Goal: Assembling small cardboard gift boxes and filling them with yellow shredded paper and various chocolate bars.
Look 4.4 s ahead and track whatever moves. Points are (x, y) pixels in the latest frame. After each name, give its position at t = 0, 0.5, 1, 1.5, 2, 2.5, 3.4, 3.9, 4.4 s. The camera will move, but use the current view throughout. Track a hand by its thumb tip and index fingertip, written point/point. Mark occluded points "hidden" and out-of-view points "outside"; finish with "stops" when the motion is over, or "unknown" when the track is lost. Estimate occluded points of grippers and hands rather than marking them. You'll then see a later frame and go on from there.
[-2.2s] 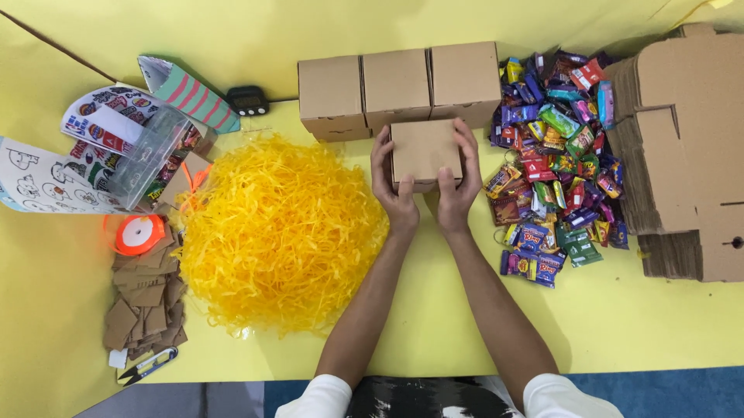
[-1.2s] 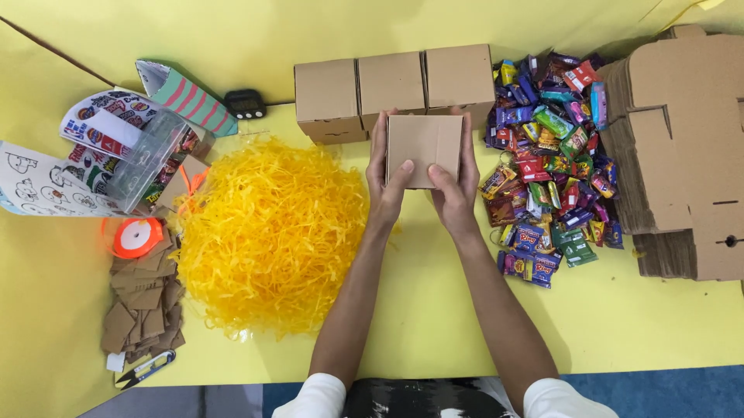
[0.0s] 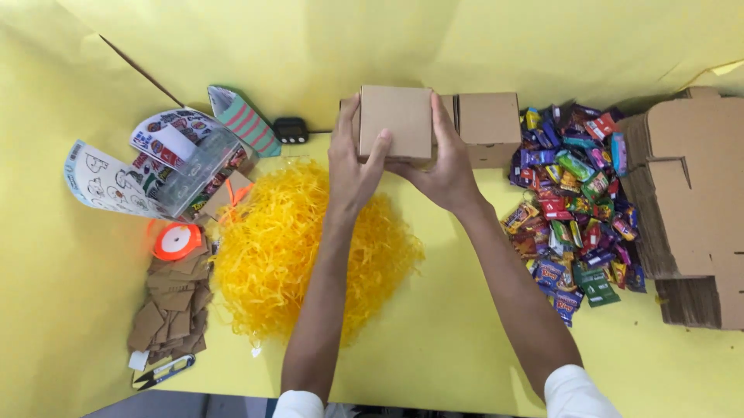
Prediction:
closed small cardboard box: (395, 123) (368, 109) (367, 112) (379, 117) stops
foldable cardboard box blank with lid flap: (704, 197) (704, 197) (704, 197) (704, 197) (704, 197) (704, 197) outside outside outside
left hand: (389, 132)/(359, 92) (365, 114)/(336, 83) (372, 113)/(334, 84) (355, 109)/(320, 97) (461, 157)/(471, 150) (665, 204)/(675, 191) (711, 216)/(692, 220) (733, 219)/(733, 223) outside
right hand: (385, 168)/(434, 92) (360, 149)/(399, 83) (368, 149)/(396, 89) (396, 139)/(417, 97) (542, 143)/(533, 148) (688, 147)/(675, 146) (725, 174)/(714, 173) outside outside

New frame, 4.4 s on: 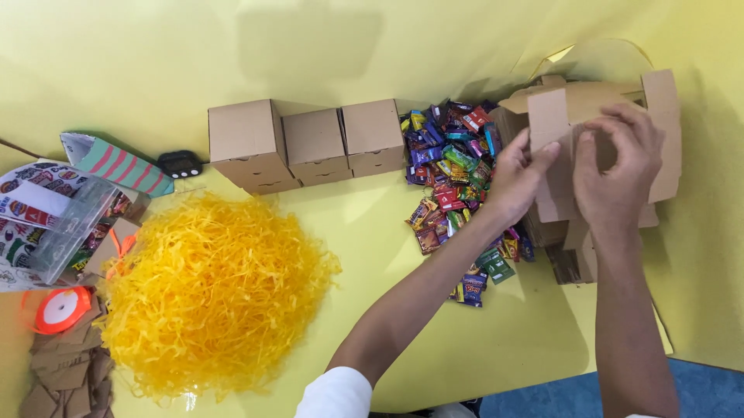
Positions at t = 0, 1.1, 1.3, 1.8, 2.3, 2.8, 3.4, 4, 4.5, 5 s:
foldable cardboard box blank with lid flap: (599, 145) (365, 181) (350, 169) (350, 187) (351, 195) (346, 189) (349, 187) (345, 188) (339, 189) (346, 187)
left hand: (559, 149)/(556, 128) (329, 213)/(317, 171) (313, 197)/(300, 165) (318, 199)/(310, 193) (295, 190)/(316, 186) (299, 182)/(303, 189) (313, 213)/(306, 171) (301, 217)/(318, 180) (311, 211)/(306, 176) (319, 209)/(312, 175)
right hand: (587, 131)/(586, 127) (370, 165)/(380, 149) (367, 182)/(371, 162) (393, 175)/(363, 177) (362, 175)/(372, 171) (388, 193)/(366, 171) (363, 206)/(375, 167) (354, 224)/(372, 173) (375, 205)/(358, 173) (386, 201)/(378, 169)

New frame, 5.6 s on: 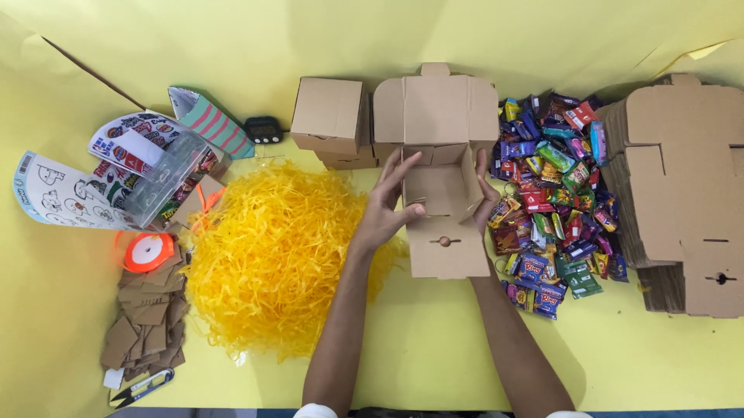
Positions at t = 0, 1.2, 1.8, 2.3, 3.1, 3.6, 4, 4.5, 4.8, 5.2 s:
foldable cardboard box blank with lid flap: (438, 176) (448, 169) (446, 168) (454, 172) (441, 172) stops
left hand: (428, 213)/(416, 156) (344, 156)/(302, 144) (338, 164)/(315, 151) (409, 175)/(419, 156) (433, 208)/(401, 162) (429, 199)/(423, 184) (428, 205)/(422, 192) (434, 204)/(425, 180) (389, 200)/(403, 158) (399, 182)/(413, 178)
right hand: (478, 188)/(486, 152) (443, 218)/(498, 169) (443, 218)/(499, 174) (430, 232)/(500, 165) (452, 200)/(461, 176) (448, 204)/(464, 174) (449, 205)/(461, 179) (460, 206)/(462, 186) (464, 210)/(475, 177) (463, 223)/(471, 174)

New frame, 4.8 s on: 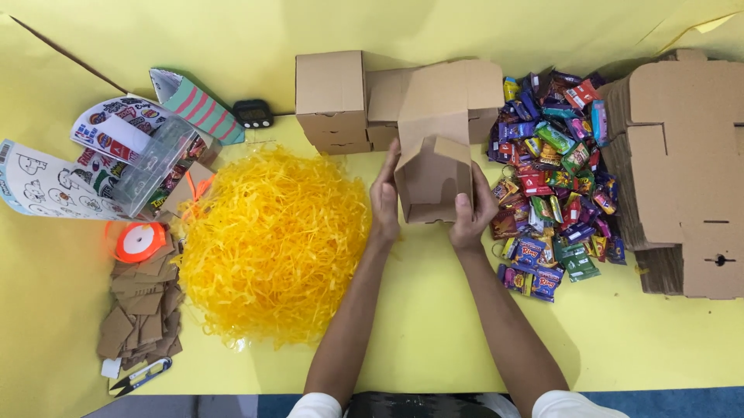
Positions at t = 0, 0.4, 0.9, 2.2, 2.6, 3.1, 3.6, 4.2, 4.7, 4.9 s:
foldable cardboard box blank with lid flap: (437, 163) (435, 160) (438, 158) (408, 164) (403, 164) (405, 169) (423, 183) (427, 186) (423, 184) (421, 182)
left hand: (383, 187)/(398, 143) (394, 168)/(408, 164) (405, 171)/(415, 155) (389, 167)/(379, 159) (384, 175)/(374, 163) (384, 181)/(373, 165) (394, 183)/(395, 162) (393, 186)/(397, 165) (392, 181)/(397, 162) (391, 179)/(396, 162)
right hand: (461, 196)/(472, 161) (460, 210)/(468, 158) (457, 198)/(464, 162) (457, 184)/(474, 152) (449, 191)/(470, 156) (456, 190)/(467, 158) (449, 190)/(462, 150) (438, 180)/(452, 148) (446, 196)/(458, 168) (446, 195)/(458, 167)

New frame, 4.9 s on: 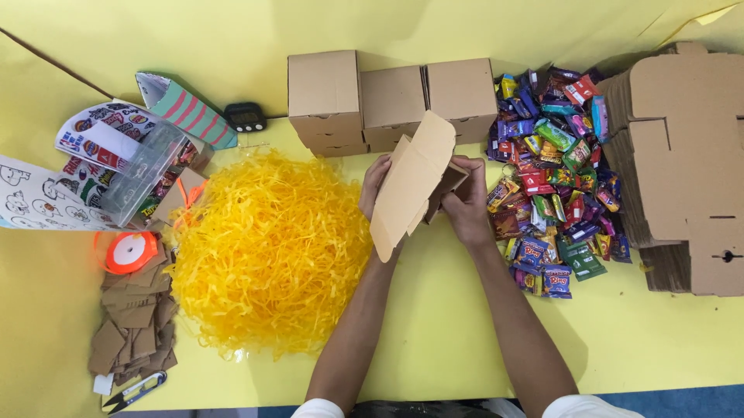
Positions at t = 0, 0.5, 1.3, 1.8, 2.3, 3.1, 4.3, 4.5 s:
foldable cardboard box blank with lid flap: (417, 183) (419, 185) (427, 181) (438, 191) (431, 179) (416, 169) (418, 163) (416, 162)
left hand: (386, 181)/(390, 163) (383, 180)/(392, 162) (382, 169)/(396, 155) (424, 171)/(428, 160) (405, 162)/(411, 162) (393, 159)/(390, 155) (390, 174)/(392, 162) (387, 174)/(388, 162)
right hand: (443, 196)/(454, 167) (447, 198)/(455, 167) (457, 217)/(458, 154) (455, 181)/(461, 169) (461, 170)/(469, 158) (443, 176)/(449, 153) (456, 172)/(453, 154) (457, 171)/(458, 153)

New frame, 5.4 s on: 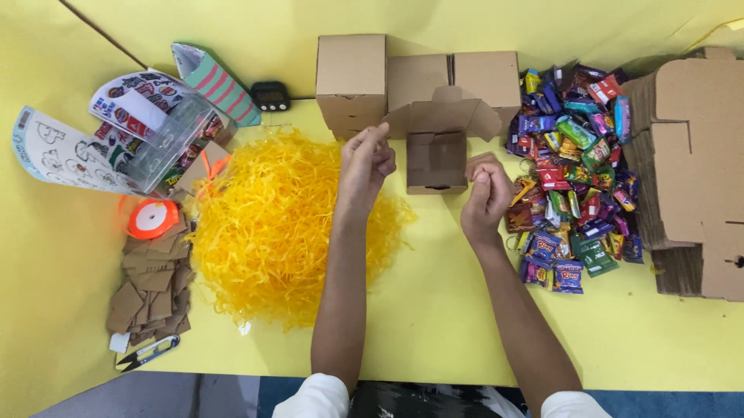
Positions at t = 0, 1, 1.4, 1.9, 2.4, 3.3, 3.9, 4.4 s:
left hand: (387, 126)/(383, 146) (386, 162)/(388, 153) (364, 140)/(372, 150) (387, 152)/(383, 164) (412, 182)/(419, 166) (408, 163)/(412, 159) (409, 163)/(414, 163) (407, 165)/(410, 168)
right hand: (480, 170)/(466, 179) (388, 167)/(379, 161) (403, 166)/(395, 151) (408, 155)/(400, 150) (414, 167)/(408, 158) (418, 166)/(400, 155) (421, 165)/(404, 150) (431, 164)/(421, 156)

